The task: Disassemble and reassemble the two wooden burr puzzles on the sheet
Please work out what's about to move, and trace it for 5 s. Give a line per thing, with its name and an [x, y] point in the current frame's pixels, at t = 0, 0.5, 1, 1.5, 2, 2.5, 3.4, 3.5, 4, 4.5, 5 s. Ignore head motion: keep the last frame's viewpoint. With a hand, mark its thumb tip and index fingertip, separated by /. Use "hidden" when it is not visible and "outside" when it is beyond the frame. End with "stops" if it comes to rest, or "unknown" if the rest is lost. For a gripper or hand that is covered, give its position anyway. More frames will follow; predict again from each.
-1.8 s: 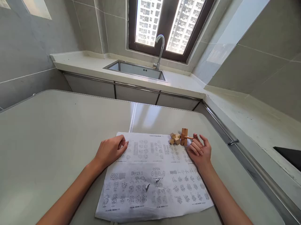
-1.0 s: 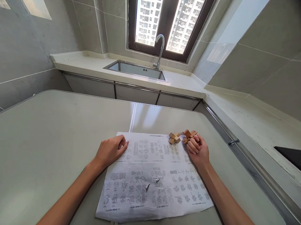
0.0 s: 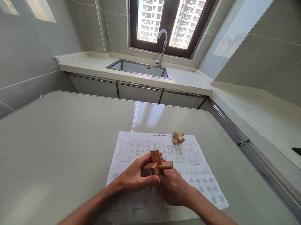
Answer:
reddish-brown flat-slat wooden burr puzzle: [157, 164] [155, 162] [156, 162] [156, 168] [151, 161] [154, 165] [160, 174] [160, 175] [159, 172] [147, 150] [142, 146]
left hand: [160, 184]/[165, 157] [161, 191]/[157, 146] [162, 187]/[156, 147] [161, 192]/[158, 150] [153, 169]/[154, 146] [155, 170]/[157, 149] [154, 171]/[161, 159] [156, 174]/[164, 162] [158, 177]/[160, 155] [153, 161]/[143, 143] [137, 143]/[145, 138]
right hand: [155, 182]/[154, 187] [158, 167]/[157, 169] [160, 164]/[159, 173] [163, 167]/[156, 173] [168, 158]/[161, 159] [161, 161]/[158, 166] [161, 165]/[157, 169] [160, 163]/[156, 167] [162, 155]/[159, 157] [158, 160]/[156, 158] [155, 164]/[153, 161]

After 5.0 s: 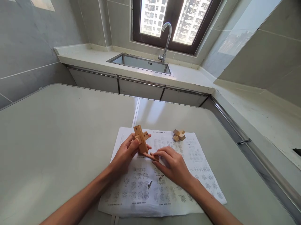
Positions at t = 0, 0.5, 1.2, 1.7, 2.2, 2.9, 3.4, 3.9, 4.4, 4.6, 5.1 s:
reddish-brown flat-slat wooden burr puzzle: [142, 142] [148, 149] [151, 156] [148, 153] [148, 155] [147, 148] [153, 158] [153, 157] [152, 156] [152, 156] [149, 155]
left hand: [138, 138]/[146, 134] [143, 149]/[157, 144] [146, 155]/[157, 146] [145, 148]/[152, 143] [145, 146]/[154, 147] [138, 136]/[142, 145] [156, 177]/[152, 171] [152, 169]/[151, 166] [150, 166]/[146, 160] [149, 164]/[146, 157] [153, 169]/[152, 146]
right hand: [155, 160]/[153, 157] [164, 150]/[160, 147] [162, 154]/[158, 149] [162, 155]/[159, 153] [162, 156]/[160, 159] [164, 147]/[163, 152] [162, 149]/[162, 152] [162, 150]/[160, 149] [161, 151]/[158, 149] [161, 151]/[157, 150] [161, 152]/[158, 146]

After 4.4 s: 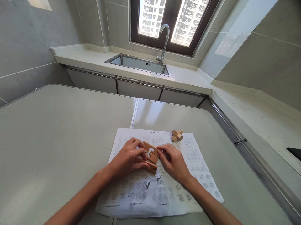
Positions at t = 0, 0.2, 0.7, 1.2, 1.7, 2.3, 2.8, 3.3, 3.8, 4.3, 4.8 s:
reddish-brown flat-slat wooden burr puzzle: [150, 157] [150, 157] [147, 156] [133, 139] [130, 137] [125, 138] stops
small pale blocky wooden burr puzzle: [177, 136] [177, 136] [177, 136] [177, 136] [177, 136] [177, 136] [177, 136] [175, 135] [172, 136] [154, 157] [152, 160]
left hand: [148, 167]/[145, 161] [148, 164]/[145, 158] [151, 169]/[150, 147] [139, 143]/[131, 132] [137, 141]/[130, 130] [146, 156]/[147, 160] [146, 158]/[146, 162] [145, 157]/[147, 162] [146, 158]/[147, 161] [155, 173]/[155, 150] [156, 177]/[150, 153]
right hand: [159, 151]/[156, 150] [159, 152]/[155, 150] [159, 152]/[156, 146] [161, 152]/[158, 145] [161, 152]/[158, 147] [160, 151]/[157, 151] [177, 138]/[176, 139] [178, 136]/[178, 134] [179, 136]/[176, 138] [160, 162]/[155, 156] [156, 162]/[154, 157]

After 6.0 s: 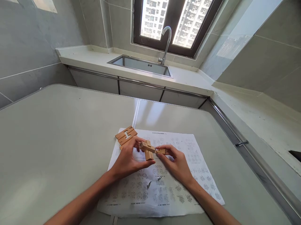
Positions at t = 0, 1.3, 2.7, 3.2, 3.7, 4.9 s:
small pale blocky wooden burr puzzle: [150, 151] [152, 157] [152, 155] [152, 155] [147, 159] [136, 151]
left hand: [154, 161]/[145, 144] [156, 173]/[151, 151] [152, 167]/[144, 152] [151, 164]/[149, 147] [150, 165]/[155, 152] [151, 169]/[158, 169]
right hand: [159, 153]/[158, 150] [158, 160]/[154, 156] [162, 154]/[167, 157] [159, 162]/[163, 161] [153, 168]/[153, 162] [157, 162]/[153, 160]

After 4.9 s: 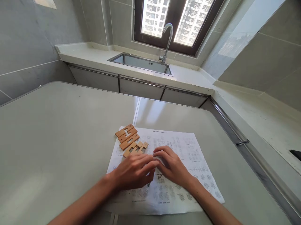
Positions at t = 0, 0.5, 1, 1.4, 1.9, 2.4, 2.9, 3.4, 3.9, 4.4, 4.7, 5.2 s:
reddish-brown flat-slat wooden burr puzzle: [127, 136] [127, 136] [127, 136] [127, 136] [132, 134] [134, 135] [136, 134] [133, 134] [153, 135] [187, 149] [187, 150] [179, 150]
left hand: [151, 166]/[158, 167] [153, 173]/[161, 175] [152, 172]/[158, 177] [148, 162]/[154, 167] [127, 134]/[128, 129] [132, 138]/[124, 137] [132, 138]/[126, 134] [130, 137]/[123, 134] [149, 137]/[143, 131] [181, 148]/[174, 141] [175, 149]/[167, 143] [167, 145]/[164, 152]
right hand: [157, 160]/[153, 158] [157, 159]/[154, 160] [157, 159]/[154, 160] [157, 159]/[154, 160] [158, 159]/[155, 161] [159, 158]/[156, 161] [159, 157]/[158, 161] [159, 157]/[157, 161] [165, 158]/[157, 145] [180, 135]/[170, 136] [177, 137]/[167, 138] [172, 140]/[164, 144]

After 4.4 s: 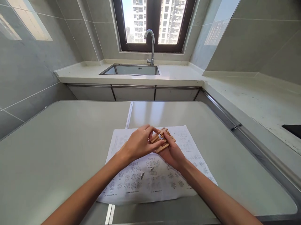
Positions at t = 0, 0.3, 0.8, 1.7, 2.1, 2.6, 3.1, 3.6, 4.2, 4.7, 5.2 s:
reddish-brown flat-slat wooden burr puzzle: [160, 140] [163, 141] [159, 144] [158, 141] [159, 139] [158, 140] [155, 141] [156, 139] [155, 135] stops
left hand: [164, 141]/[159, 136] [159, 143]/[154, 139] [153, 140]/[152, 148] [150, 145]/[152, 152] [150, 144]/[150, 152] [151, 147]/[151, 154] [152, 148]/[151, 155] [147, 142]/[150, 151] [145, 139]/[148, 143] [145, 140]/[147, 146] [146, 141]/[148, 146]
right hand: [163, 130]/[155, 132] [161, 132]/[154, 134] [157, 135]/[152, 140] [160, 131]/[158, 137] [163, 129]/[158, 134] [160, 134]/[156, 128] [157, 138]/[155, 128] [158, 135]/[155, 140] [158, 137]/[161, 144] [159, 136]/[164, 142] [159, 138]/[161, 143]

